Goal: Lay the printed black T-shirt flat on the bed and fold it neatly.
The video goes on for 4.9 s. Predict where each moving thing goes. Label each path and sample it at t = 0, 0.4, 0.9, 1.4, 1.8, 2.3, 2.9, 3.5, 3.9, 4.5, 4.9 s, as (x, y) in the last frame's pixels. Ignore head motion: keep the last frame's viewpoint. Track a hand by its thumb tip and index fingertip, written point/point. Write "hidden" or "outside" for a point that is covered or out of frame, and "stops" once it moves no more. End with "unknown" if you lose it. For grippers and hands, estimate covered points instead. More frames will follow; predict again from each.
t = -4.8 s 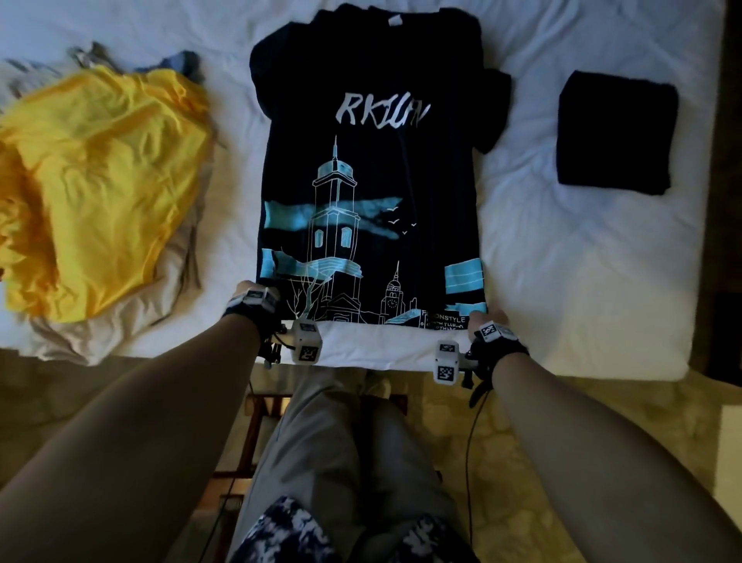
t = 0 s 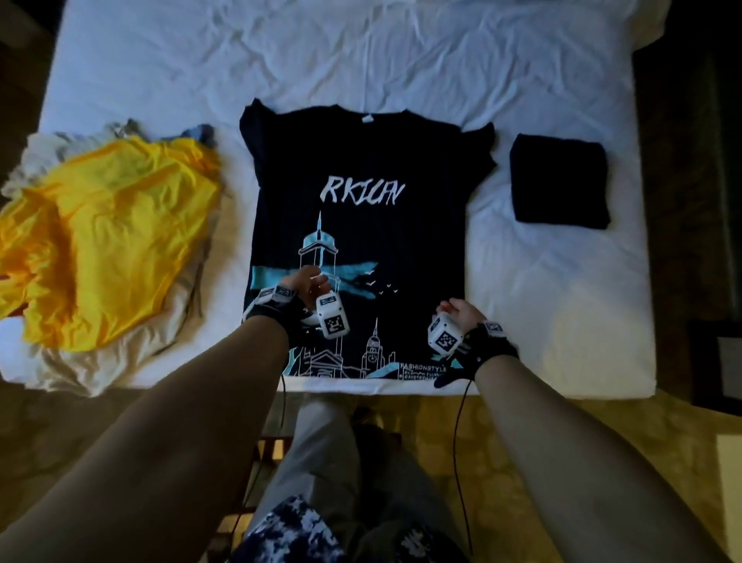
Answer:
printed black T-shirt: (359, 238) (359, 238) (359, 238) (365, 240) (365, 237) (364, 237) (371, 228) (373, 228) (369, 230) (365, 236) (365, 236)
left hand: (318, 272)/(317, 277) (373, 171)/(377, 173) (417, 139)/(423, 145) (427, 157)/(426, 160) (432, 159)/(412, 161) (430, 156)/(413, 160) (443, 153)/(430, 156) (454, 148)/(446, 145) (455, 151)/(442, 140) (423, 148)/(421, 156) (348, 147)/(348, 155)
right hand: (447, 301)/(441, 303) (468, 211)/(464, 213) (493, 165)/(488, 159) (504, 161)/(501, 164) (491, 163)/(499, 177) (492, 147)/(486, 152) (530, 160)/(537, 138) (529, 141)/(531, 143) (510, 175)/(542, 156) (506, 170)/(507, 165) (416, 157)/(414, 150)

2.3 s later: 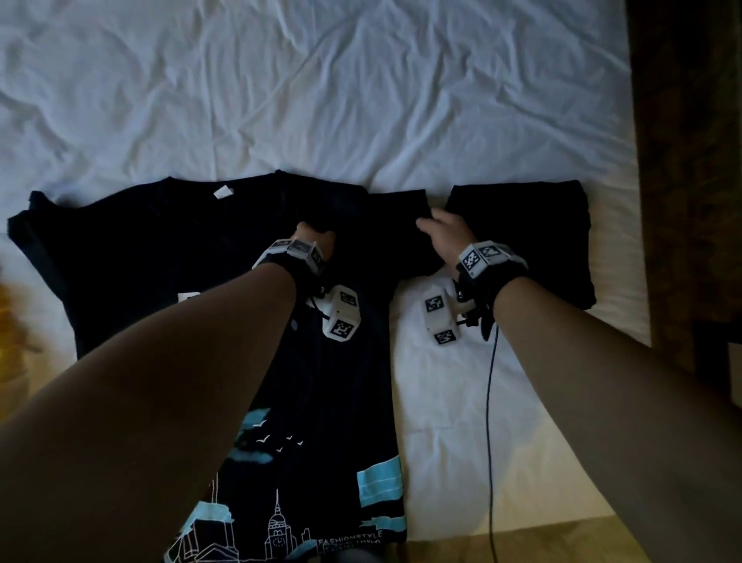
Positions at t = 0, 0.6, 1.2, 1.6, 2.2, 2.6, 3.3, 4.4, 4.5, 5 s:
printed black T-shirt: (257, 352) (257, 353) (259, 352) (257, 351) (252, 362) (252, 362) (229, 352) (203, 369) (199, 371) (215, 365)
left hand: (328, 232)/(309, 232) (343, 232)/(328, 233) (358, 222)/(350, 212) (362, 223)/(346, 201) (303, 245)/(307, 249) (180, 266)/(188, 274) (22, 253)/(25, 249) outside outside outside
right hand: (412, 219)/(407, 222) (470, 238)/(479, 202) (465, 213)/(473, 201) (443, 262)/(491, 220) (434, 263)/(436, 252) (288, 267)/(282, 261) (131, 283)/(145, 274) (97, 273)/(107, 276) (76, 284)/(80, 283) (13, 313)/(9, 291)

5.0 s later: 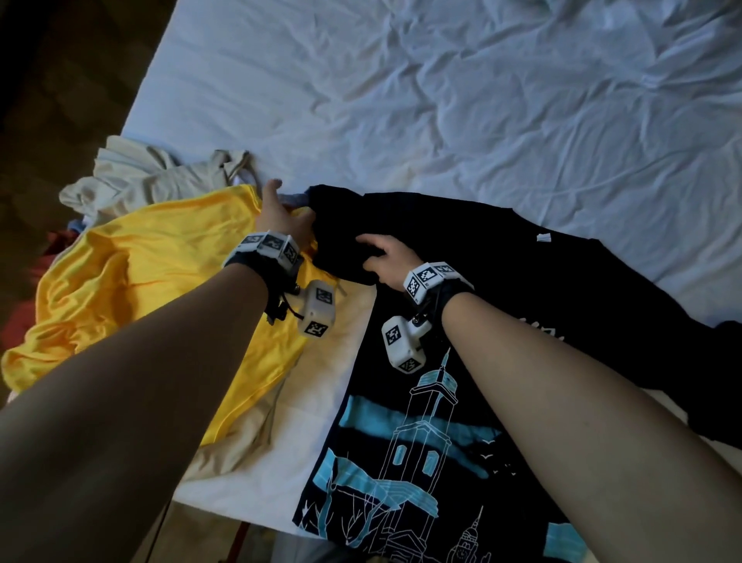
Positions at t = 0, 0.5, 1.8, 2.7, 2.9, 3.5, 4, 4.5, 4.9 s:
printed black T-shirt: (478, 374) (477, 373) (479, 376) (487, 376) (485, 376) (491, 375) (519, 396) (548, 398) (588, 410)
left hand: (314, 209)/(283, 185) (339, 191)/(337, 187) (352, 211)/(337, 214) (395, 188)/(395, 199) (395, 230)/(386, 226) (408, 250)/(392, 239) (586, 288)/(595, 294) (649, 334)/(646, 335) (681, 334)/(682, 336)
right hand: (365, 261)/(357, 239) (371, 249)/(363, 235) (379, 248)/(371, 237) (440, 249)/(439, 246) (452, 277)/(483, 228) (448, 304)/(481, 257) (629, 350)/(627, 338) (723, 382)/(720, 383) outside

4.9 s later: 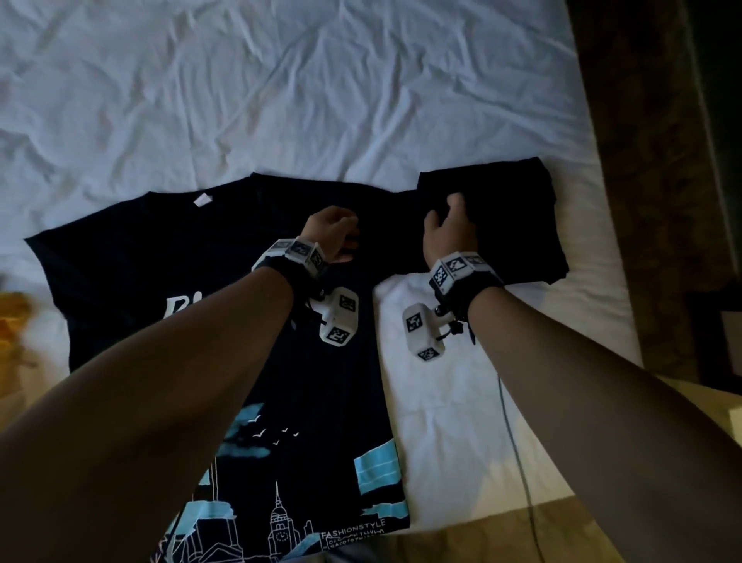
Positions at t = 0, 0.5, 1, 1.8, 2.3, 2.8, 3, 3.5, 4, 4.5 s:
printed black T-shirt: (246, 354) (236, 358) (238, 352) (228, 355) (212, 359) (191, 369) (185, 379) (179, 415) (171, 440) (181, 404)
left hand: (356, 218)/(360, 219) (318, 222)/(319, 214) (286, 216)/(273, 185) (272, 202)/(262, 207) (207, 221)/(209, 221) (231, 296)/(231, 309) (261, 348)/(269, 357) (298, 451)/(301, 476) (282, 526)/(279, 531) (276, 544)/(265, 524)
right hand: (434, 212)/(442, 201) (374, 196)/(357, 212) (363, 262)/(359, 263) (289, 276)/(299, 279) (242, 295)/(248, 292) (308, 379)/(319, 376) (332, 441)/(350, 436) (347, 520)/(339, 470) (298, 561)/(290, 526) (315, 515)/(323, 484)

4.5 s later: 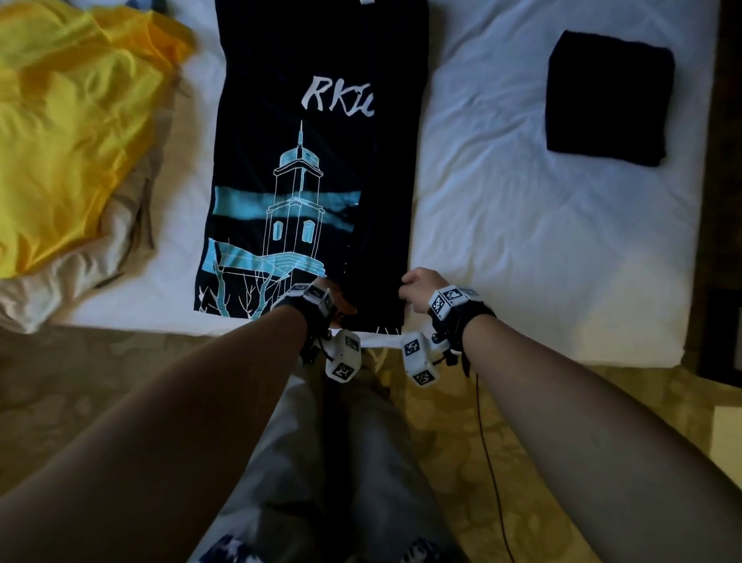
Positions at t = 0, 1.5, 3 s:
printed black T-shirt: (315, 157) (318, 139) (342, 139)
left hand: (354, 309)/(341, 301) (230, 20)/(230, 19) (277, 139)/(278, 154)
right hand: (397, 291)/(401, 280) (271, 37)/(271, 35) (338, 107)/(330, 107)

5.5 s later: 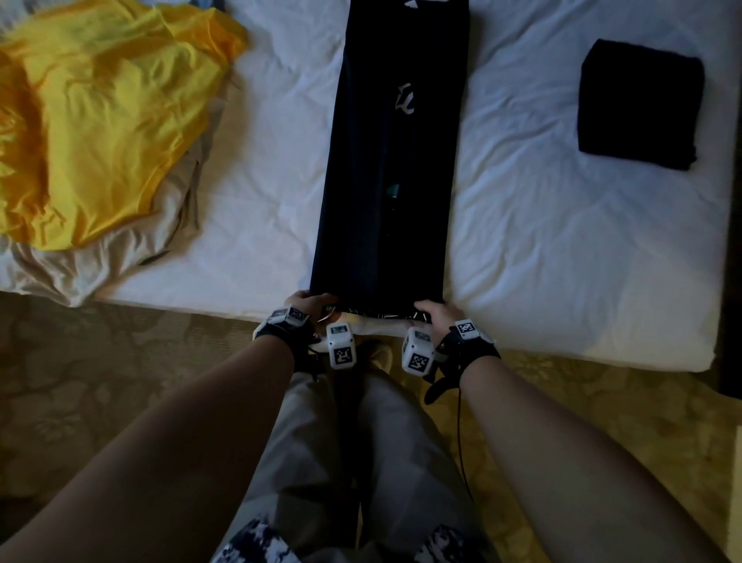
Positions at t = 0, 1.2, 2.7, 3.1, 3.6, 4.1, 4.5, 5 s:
printed black T-shirt: (392, 149) (405, 88) (401, 98) (401, 96) (394, 120) (400, 157) (403, 109) (402, 94)
left hand: (334, 298)/(328, 298) (376, 110)/(398, 117) (348, 165)/(335, 170) (340, 176)/(324, 175) (322, 206)/(317, 208) (320, 212)/(329, 210) (325, 130)/(328, 125) (342, 35)/(338, 47)
right hand: (415, 305)/(424, 302) (455, 134)/(424, 128) (444, 190)/(445, 199) (437, 200)/(439, 210) (440, 221)/(438, 226) (464, 244)/(455, 237) (484, 161)/(480, 149) (478, 61)/(477, 73)

